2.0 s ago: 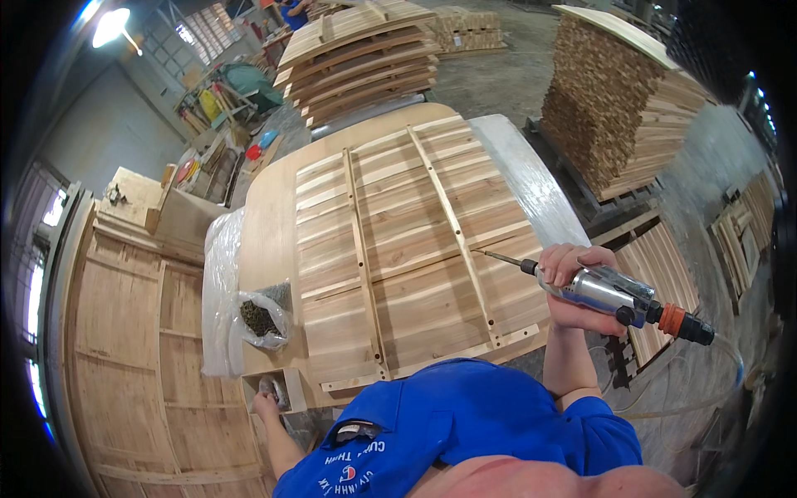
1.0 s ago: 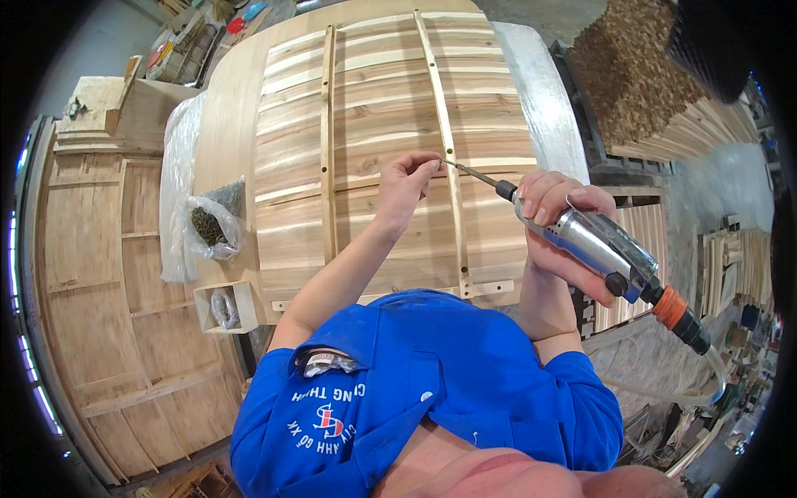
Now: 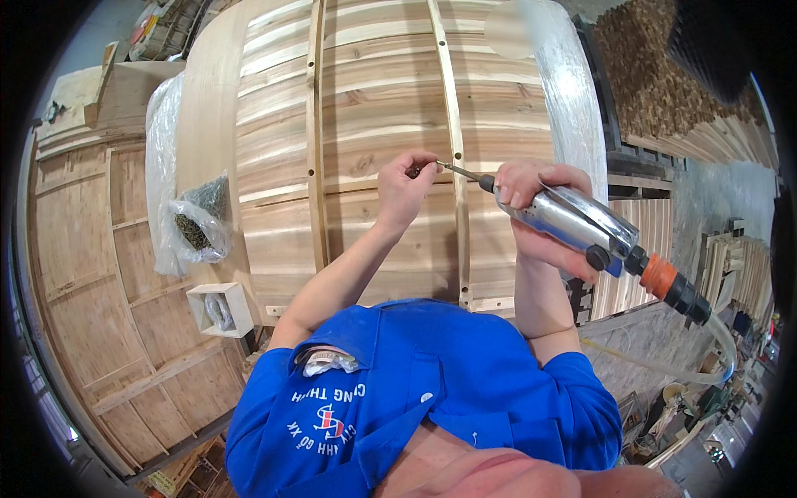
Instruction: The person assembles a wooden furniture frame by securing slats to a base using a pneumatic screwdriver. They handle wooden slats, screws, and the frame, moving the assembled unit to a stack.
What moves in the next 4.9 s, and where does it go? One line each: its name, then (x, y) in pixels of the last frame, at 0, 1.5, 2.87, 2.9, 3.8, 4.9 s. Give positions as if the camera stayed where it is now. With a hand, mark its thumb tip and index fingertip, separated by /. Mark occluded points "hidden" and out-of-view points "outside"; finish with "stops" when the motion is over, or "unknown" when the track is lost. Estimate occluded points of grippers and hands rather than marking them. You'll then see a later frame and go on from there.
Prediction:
silver pneumatic screwdriver: (578, 224) outside (480, 22) (473, 106) outside outside
left hand: (434, 164)/(435, 158) (408, 113)/(418, 111) (361, 189)/(370, 186) (351, 185)/(361, 182) (300, 344)/(316, 353) (214, 334)/(213, 329)
right hand: (589, 307)/(549, 174) outside (484, 74)/(422, 19) (498, 149)/(412, 56) outside outside

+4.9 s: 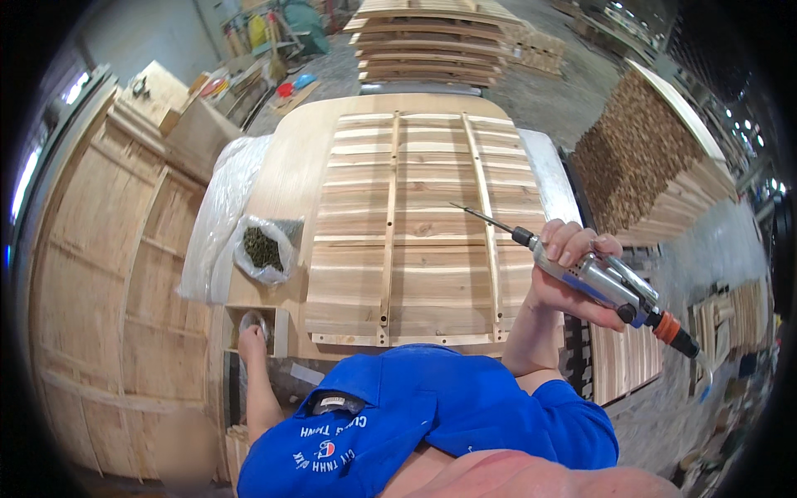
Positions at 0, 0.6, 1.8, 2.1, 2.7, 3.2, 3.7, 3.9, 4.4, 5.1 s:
silver pneumatic screwdriver: (601, 281) (590, 276) (560, 233) (532, 166) (479, 73) (469, 91) (467, 89) (493, 86) (604, 226) (589, 271)
wooden panel with two slats: (433, 218) (433, 218) (433, 218) (433, 218) (433, 218) (433, 218) (433, 218) (433, 218) (433, 218) (426, 236)
left hand: (260, 327)/(258, 325) (328, 272)/(330, 268) (458, 189)/(463, 184) (464, 168)/(463, 159) (470, 107)/(467, 97) (467, 117)/(462, 105) (458, 114)/(454, 112) (439, 125)/(439, 125) (266, 217)/(265, 218) (412, 284)/(401, 257)
right hand: (618, 341)/(604, 242) (624, 328)/(613, 236) (571, 239)/(541, 167) (538, 147)/(513, 121) (481, 61)/(474, 58) (469, 64)/(463, 64) (468, 62)/(460, 63) (496, 74)/(479, 71) (610, 219)/(587, 188) (605, 263)/(594, 251)

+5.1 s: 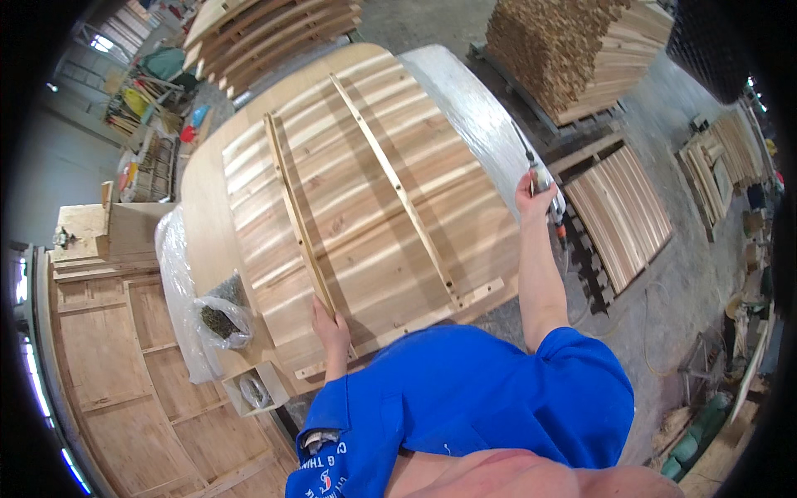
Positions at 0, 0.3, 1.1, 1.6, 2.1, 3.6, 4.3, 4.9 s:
wooden panel with two slats: (361, 218) (349, 203) (346, 199) (340, 176) (351, 160) (340, 178) (343, 167) (346, 182)
left hand: (340, 312)/(316, 294) (339, 311)/(313, 293) (333, 307)/(310, 288) (347, 287)/(329, 263) (478, 257)/(472, 229) (482, 214)/(458, 206) (505, 172)/(486, 181) (497, 162)/(482, 170)
right hand: (555, 181)/(536, 172) (538, 166)/(522, 161) (428, 258)/(411, 247) (482, 290)/(483, 275) (537, 417)/(538, 411) (649, 268)/(644, 265) (642, 156)/(638, 158) (558, 80)/(554, 83)

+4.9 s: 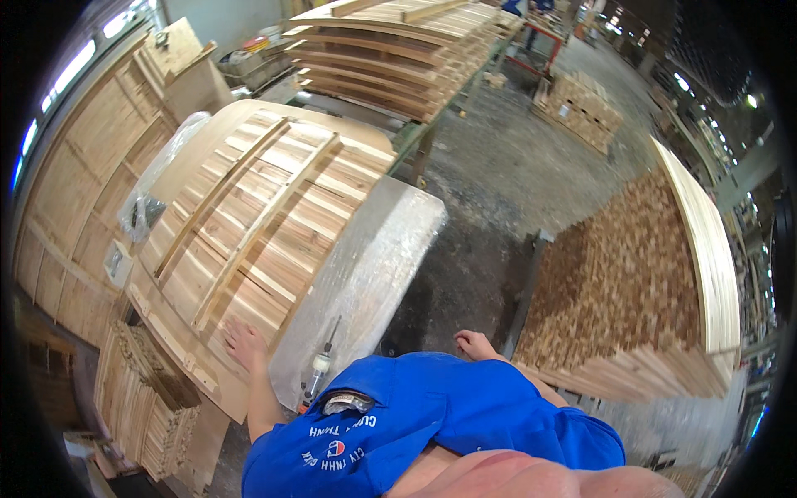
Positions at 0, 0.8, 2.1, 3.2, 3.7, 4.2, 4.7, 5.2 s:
wooden panel with two slats: (245, 222) (243, 200) (277, 194) (410, 7) (417, 14) (426, 6) outside outside
left hand: (248, 323)/(231, 314) (345, 311)/(339, 311) (269, 354)/(272, 348) (362, 84)/(352, 85) (387, 138)/(401, 140) (403, 121)/(405, 123) (451, 14)/(435, 11) outside
right hand: (459, 338)/(455, 336) (288, 193)/(278, 186) (412, 165)/(423, 150) (484, 24)/outside outside outside outside outside/(496, 2)

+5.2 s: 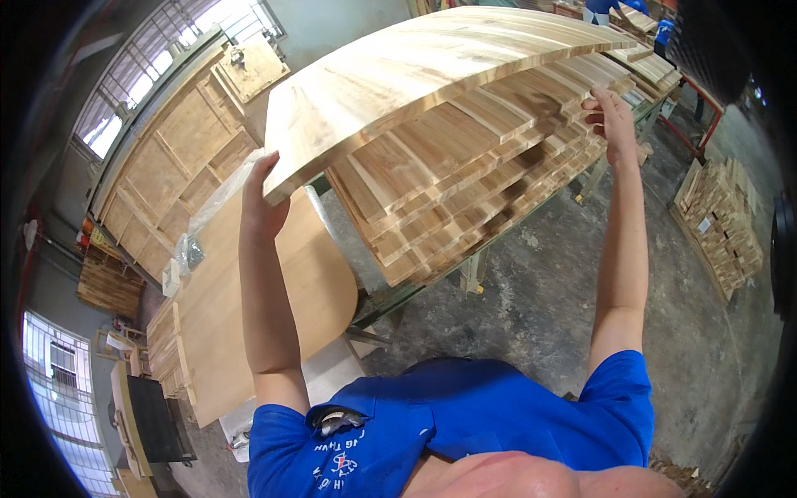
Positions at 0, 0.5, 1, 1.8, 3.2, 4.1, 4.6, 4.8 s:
wooden panel with two slats: (417, 75) (420, 55) (405, 53) (452, 35) (441, 51) (372, 80) (307, 125) (360, 91)
left hand: (289, 177)/(282, 156) (284, 120)/(304, 112) (286, 111)/(287, 96) (285, 113)/(309, 99) (318, 138)/(328, 130) (304, 129)/(291, 126) (277, 172)/(285, 173) (315, 143)/(333, 146)
right hand: (599, 87)/(591, 94) (555, 8)/(535, 14) (534, 27)/(525, 36) (544, 27)/(532, 33) (507, 70)/(520, 50) (486, 100)/(461, 71) (328, 179)/(300, 152) (348, 169)/(311, 150)

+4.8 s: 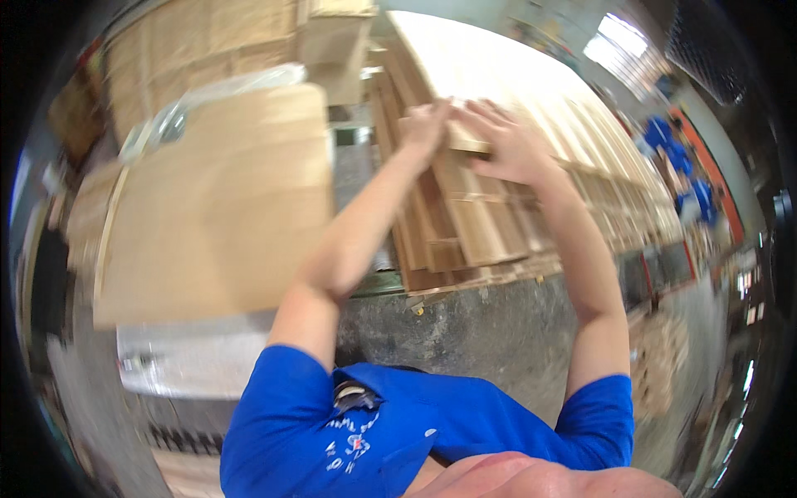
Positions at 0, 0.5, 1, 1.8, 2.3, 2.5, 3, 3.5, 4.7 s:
wooden panel with two slats: (523, 93) (592, 124) (587, 123) (586, 131) (578, 130) (580, 130) (613, 140) (646, 151) (662, 148)
stack of wooden panels: (511, 212) (511, 212) (511, 212) (511, 212) (541, 221) (541, 219) (575, 212) (596, 195) (627, 182)
left hand: (445, 99)/(444, 113) (521, 131)/(508, 131) (525, 130)/(508, 122) (477, 136)/(470, 102) (477, 140)/(467, 122) (484, 144)/(475, 130) (544, 161)/(537, 152) (599, 169)/(588, 148) (417, 367)/(409, 374)
right hand: (478, 153)/(460, 108) (561, 183)/(553, 152) (622, 177)/(617, 155) (622, 216)/(624, 204) (605, 218)/(604, 213) (609, 213)/(604, 209) (636, 221)/(636, 225) (616, 210)/(628, 213) (664, 223)/(661, 226)

